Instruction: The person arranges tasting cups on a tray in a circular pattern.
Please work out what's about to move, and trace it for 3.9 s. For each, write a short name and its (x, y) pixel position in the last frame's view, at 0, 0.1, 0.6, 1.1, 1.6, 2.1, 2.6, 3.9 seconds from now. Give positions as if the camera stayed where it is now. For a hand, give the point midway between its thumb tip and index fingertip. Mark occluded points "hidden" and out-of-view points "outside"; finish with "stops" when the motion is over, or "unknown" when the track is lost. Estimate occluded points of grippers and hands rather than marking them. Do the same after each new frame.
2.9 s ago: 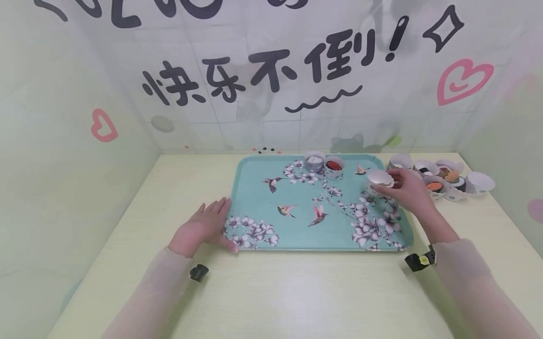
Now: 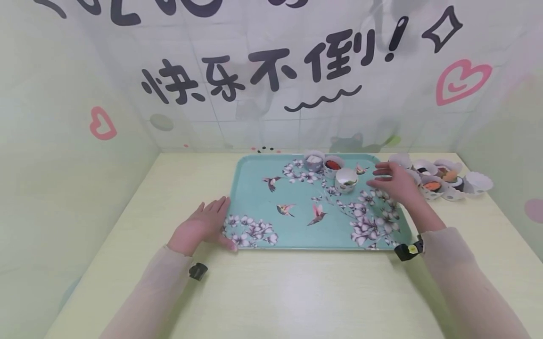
right hand: (363, 173) (367, 173) (382, 177) (394, 179) (407, 183) (414, 188) (435, 186) (482, 183)

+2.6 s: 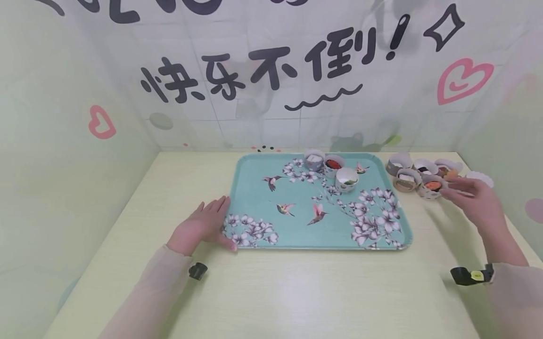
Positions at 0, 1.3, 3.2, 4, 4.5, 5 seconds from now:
white scalloped paper cup: (480, 179) (480, 179) (493, 183) (489, 178) (467, 177) (431, 179)
right hand: (436, 185) (483, 183) (490, 185) (486, 178) (462, 177) (421, 178)

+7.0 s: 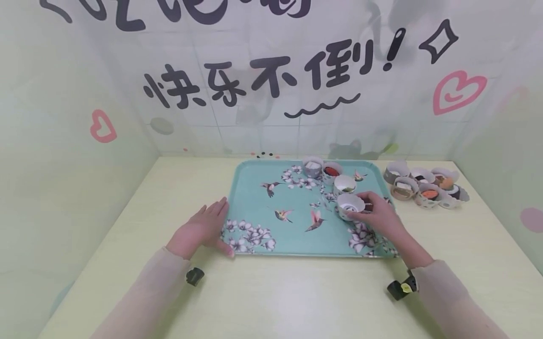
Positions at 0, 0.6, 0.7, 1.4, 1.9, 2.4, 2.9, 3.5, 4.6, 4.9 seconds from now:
right hand: (343, 205) (344, 204) (343, 204) (356, 201) (374, 197) (397, 192) (422, 186) (448, 179) (460, 189) (459, 191)

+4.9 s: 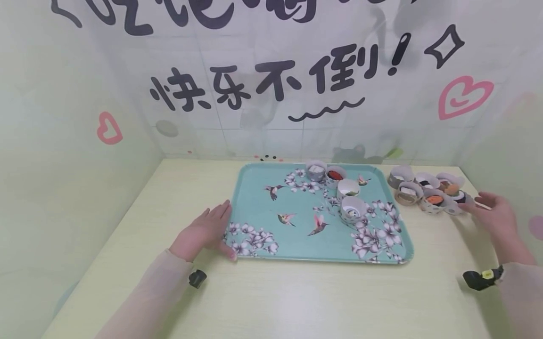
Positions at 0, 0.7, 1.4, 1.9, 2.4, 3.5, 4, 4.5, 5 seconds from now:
paper cup with black, white and orange sushi roll: (457, 201) (459, 200) (461, 201) (468, 202) (472, 202) (423, 206) (384, 210) (358, 217) (342, 230)
right hand: (465, 197) (456, 198) (458, 200) (466, 201) (470, 201) (414, 207) (378, 208) (349, 214) (334, 227)

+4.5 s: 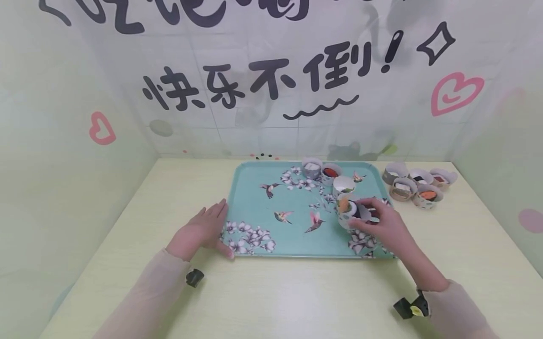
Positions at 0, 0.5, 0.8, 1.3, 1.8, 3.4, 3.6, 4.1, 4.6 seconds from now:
paper cup with black, white and orange sushi roll: (354, 214) (338, 227) (337, 229) (337, 223) stops
right hand: (345, 211) (330, 224) (330, 227) (334, 227) (338, 224) (414, 187) (422, 181) (428, 183) (425, 188)

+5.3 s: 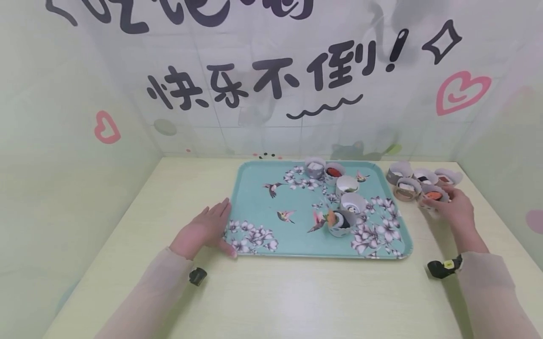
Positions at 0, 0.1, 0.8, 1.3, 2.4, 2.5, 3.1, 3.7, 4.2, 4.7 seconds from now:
paper cup with orange-topped sushi: (433, 198) (433, 197) (434, 199) (434, 201) (398, 209) (395, 209) (357, 208) (319, 196) (310, 215) (313, 223)
right hand: (427, 192) (427, 193) (430, 193) (426, 196) (388, 206) (384, 206) (347, 205) (307, 195) (298, 214) (302, 224)

